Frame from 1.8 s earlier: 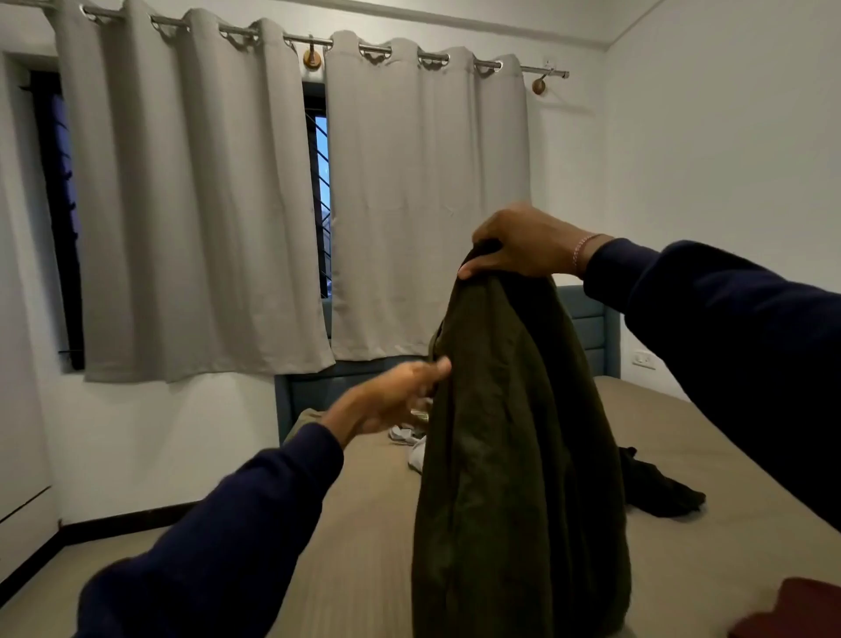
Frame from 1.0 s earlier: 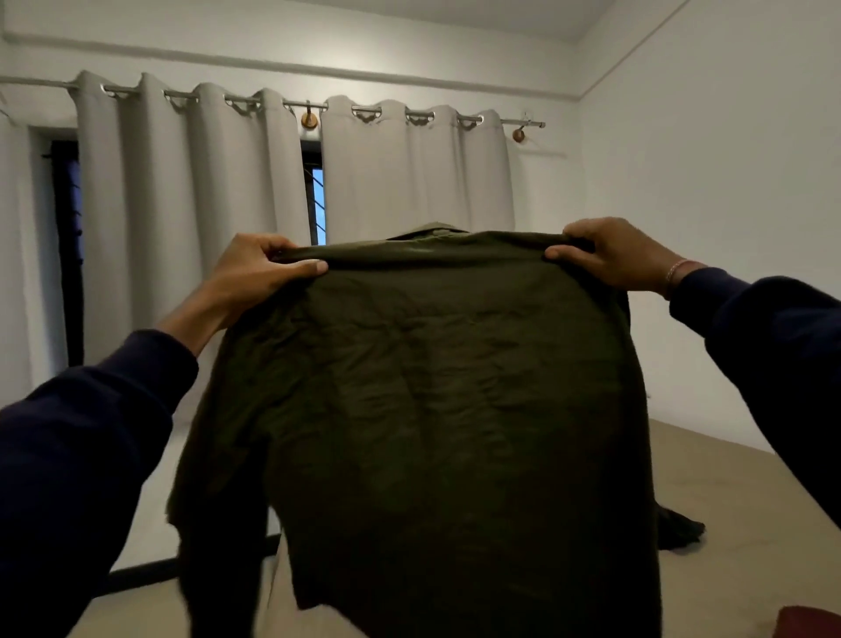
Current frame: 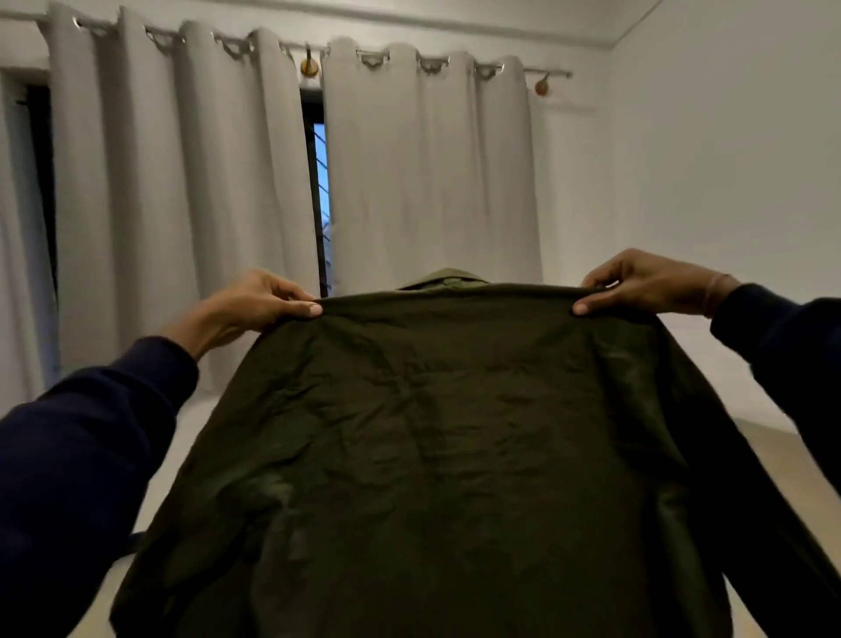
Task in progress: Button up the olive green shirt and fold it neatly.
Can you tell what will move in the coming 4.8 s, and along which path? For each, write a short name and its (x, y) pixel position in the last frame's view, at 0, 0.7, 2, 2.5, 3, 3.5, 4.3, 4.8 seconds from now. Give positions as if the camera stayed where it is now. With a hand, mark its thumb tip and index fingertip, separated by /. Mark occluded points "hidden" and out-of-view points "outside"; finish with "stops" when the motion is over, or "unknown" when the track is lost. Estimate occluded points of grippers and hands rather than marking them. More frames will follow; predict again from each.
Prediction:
olive green shirt: (467, 487) (458, 621) (478, 630) (490, 630) (484, 635) outside outside outside
left hand: (326, 315)/(318, 318) (384, 510)/(383, 513) (572, 585)/(533, 539) (580, 574)/(534, 541) (584, 574)/(534, 537) (622, 633)/(598, 625) (486, 627)/(488, 617) (475, 626)/(472, 612)
right hand: (577, 311)/(577, 315) (512, 515)/(513, 513) (583, 566)/(608, 560) (630, 581)/(647, 572) (685, 562)/(690, 558) (576, 554)/(587, 546) (463, 511)/(474, 516) (465, 550)/(472, 540)

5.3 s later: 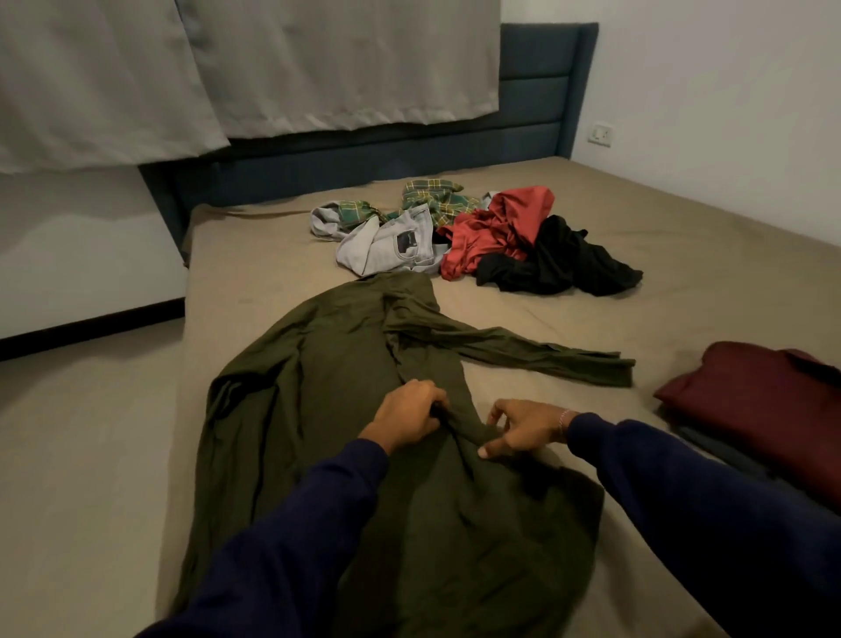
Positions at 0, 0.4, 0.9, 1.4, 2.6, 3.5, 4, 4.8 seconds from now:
olive green shirt: (368, 428) (370, 446) (351, 470) (353, 471) (362, 480) (367, 488) (355, 469) (364, 387)
left hand: (439, 417)/(447, 407) (465, 428)/(470, 417) (492, 488)/(488, 487) (486, 528)/(484, 517) (506, 558)/(495, 538) (509, 595)/(479, 578) (447, 451)/(439, 433) (444, 356)/(422, 355)
right hand: (477, 448)/(486, 423) (535, 494)/(538, 480) (483, 632)/(475, 547) outside/(510, 604) (546, 592)/(559, 581) (565, 630)/(574, 596) (436, 570)/(441, 532) (508, 353)/(513, 355)

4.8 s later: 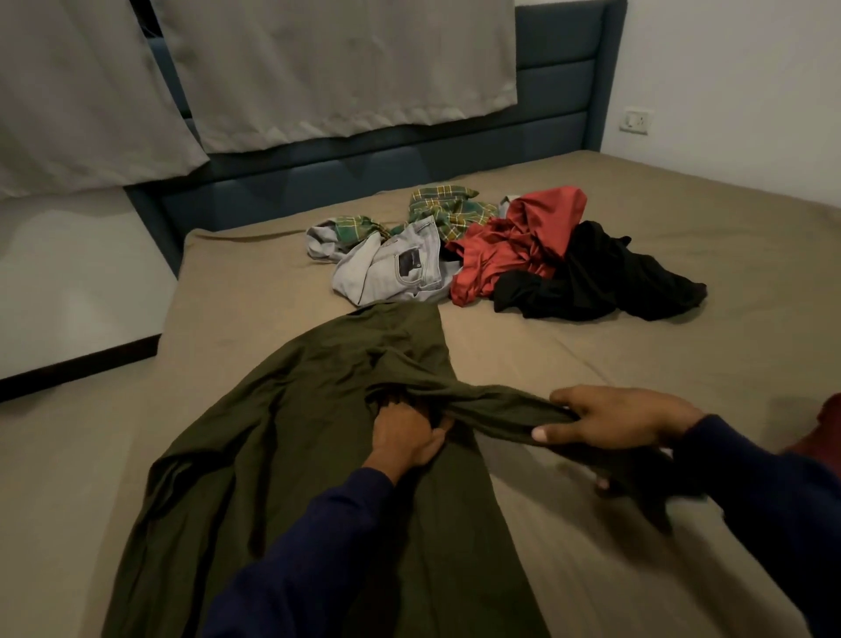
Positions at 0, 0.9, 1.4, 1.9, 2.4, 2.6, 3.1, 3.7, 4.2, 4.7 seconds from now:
olive green shirt: (342, 467) (308, 596) (307, 611) outside outside outside outside outside outside (331, 475)
left hand: (449, 413)/(424, 408) (437, 503)/(448, 513) (431, 532)/(446, 537) (398, 607)/(434, 595) outside outside outside outside (407, 591)/(396, 614) (421, 415)/(395, 400)
right hand: (532, 427)/(540, 425) outside (443, 621)/(437, 594) outside/(459, 627) outside outside outside outside (509, 583)/(537, 573) (455, 322)/(459, 336)

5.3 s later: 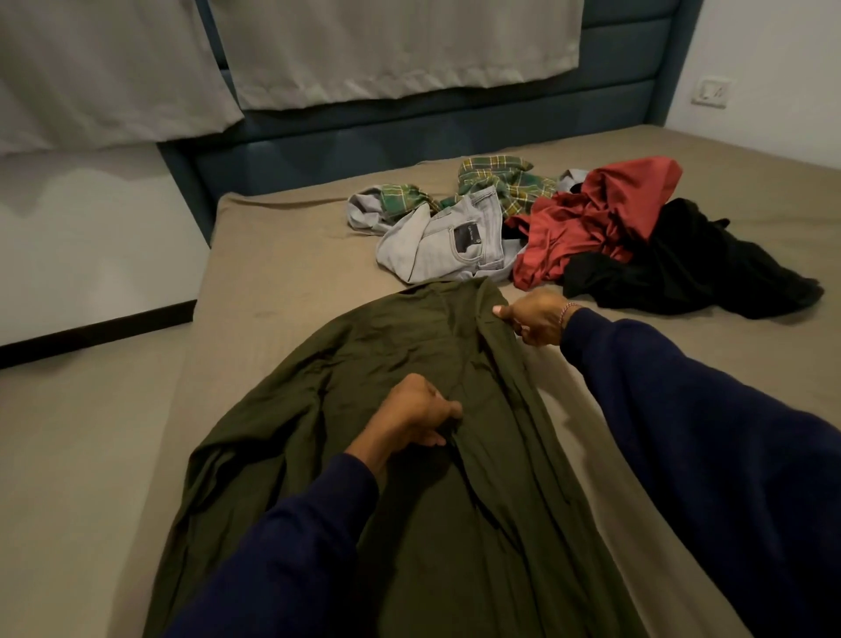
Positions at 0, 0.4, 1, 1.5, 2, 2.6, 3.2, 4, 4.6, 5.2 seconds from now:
olive green shirt: (388, 460) (394, 459) (376, 472) (383, 494) (391, 610) outside outside (393, 611) (395, 453) (386, 448)
left hand: (460, 407)/(450, 412) (417, 400)/(392, 409) (464, 399)/(457, 383) (464, 466)/(460, 424) outside/(520, 566) outside outside (180, 516)/(118, 470) (189, 342)/(177, 331) (231, 427)/(249, 444)
right hand: (491, 311)/(507, 316) (477, 308)/(485, 319) (461, 354)/(468, 344) (477, 471)/(480, 428) outside/(548, 604) outside outside (219, 614)/(277, 544) (259, 432)/(270, 452) (328, 342)/(306, 310)

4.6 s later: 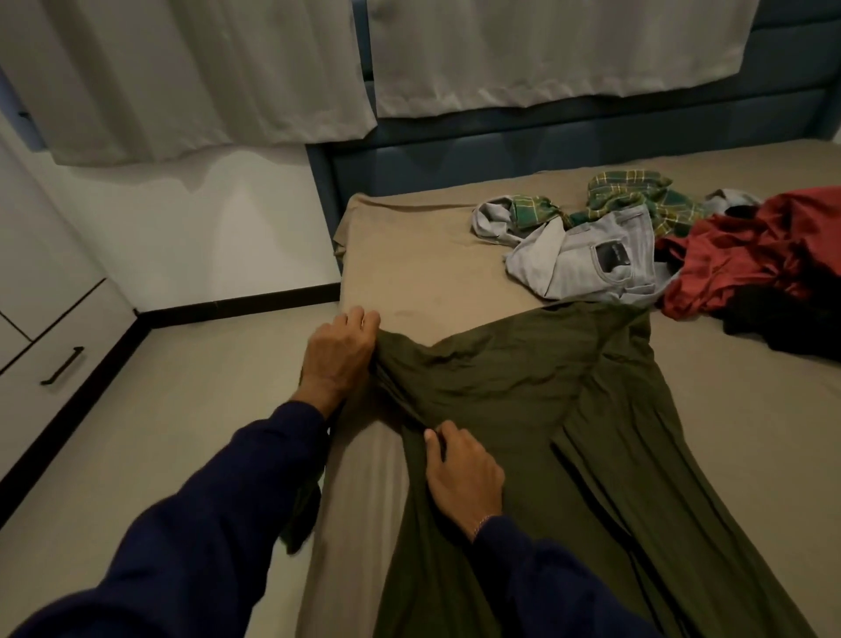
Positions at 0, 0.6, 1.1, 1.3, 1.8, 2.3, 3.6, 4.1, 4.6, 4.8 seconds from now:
olive green shirt: (559, 474) (533, 464) (520, 462) (520, 468) (533, 502) (518, 508) (522, 505) (598, 528) (637, 552) (628, 528)
left hand: (365, 336)/(359, 325) (398, 419)/(410, 437) (405, 490)/(391, 509) (392, 490)/(384, 505) (445, 595)/(403, 578) (352, 628)/outside outside outside outside (686, 582)/(629, 578)
right hand: (428, 429)/(434, 449) (469, 349)/(449, 316) (476, 326)/(467, 326) (474, 324)/(467, 321) (463, 334)/(464, 332) (470, 327)/(469, 330) (469, 315)/(470, 318) (545, 280)/(547, 288) (625, 341)/(619, 341) (616, 343)/(621, 322)

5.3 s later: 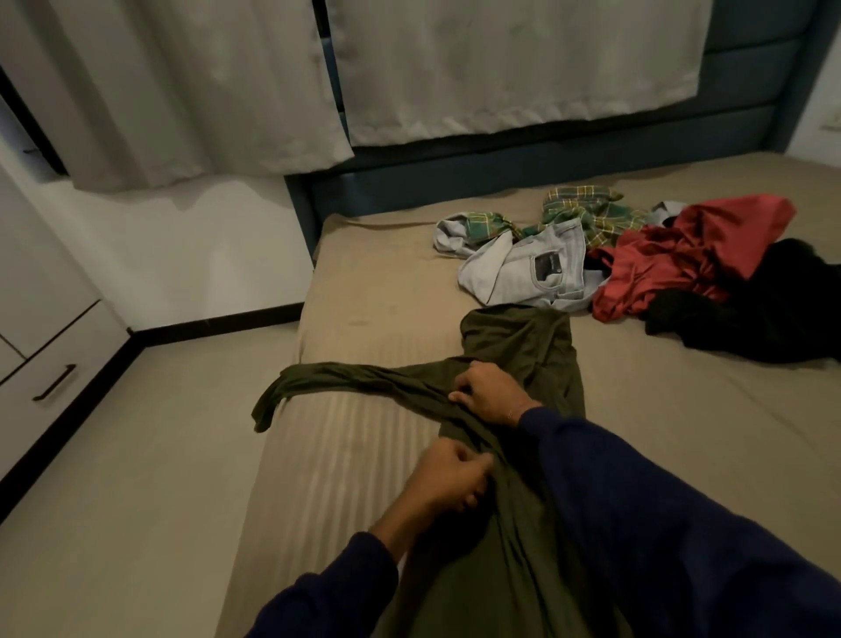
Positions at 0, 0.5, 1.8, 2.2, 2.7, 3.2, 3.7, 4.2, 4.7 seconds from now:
olive green shirt: (513, 467) (508, 438) (496, 439) (490, 424) (500, 432) (500, 447) (501, 476) (491, 509) (497, 615)
left hand: (488, 458)/(486, 475) (456, 351)/(448, 361) (459, 374)/(464, 342) (439, 294)/(426, 300) (473, 351)/(462, 358) (469, 355)/(459, 349) (462, 381)/(446, 372) (451, 409)/(442, 388) (471, 552)/(454, 554)
right hand: (446, 399)/(457, 395) (476, 326)/(506, 318) (495, 357)/(451, 362) (487, 358)/(470, 352) unknown

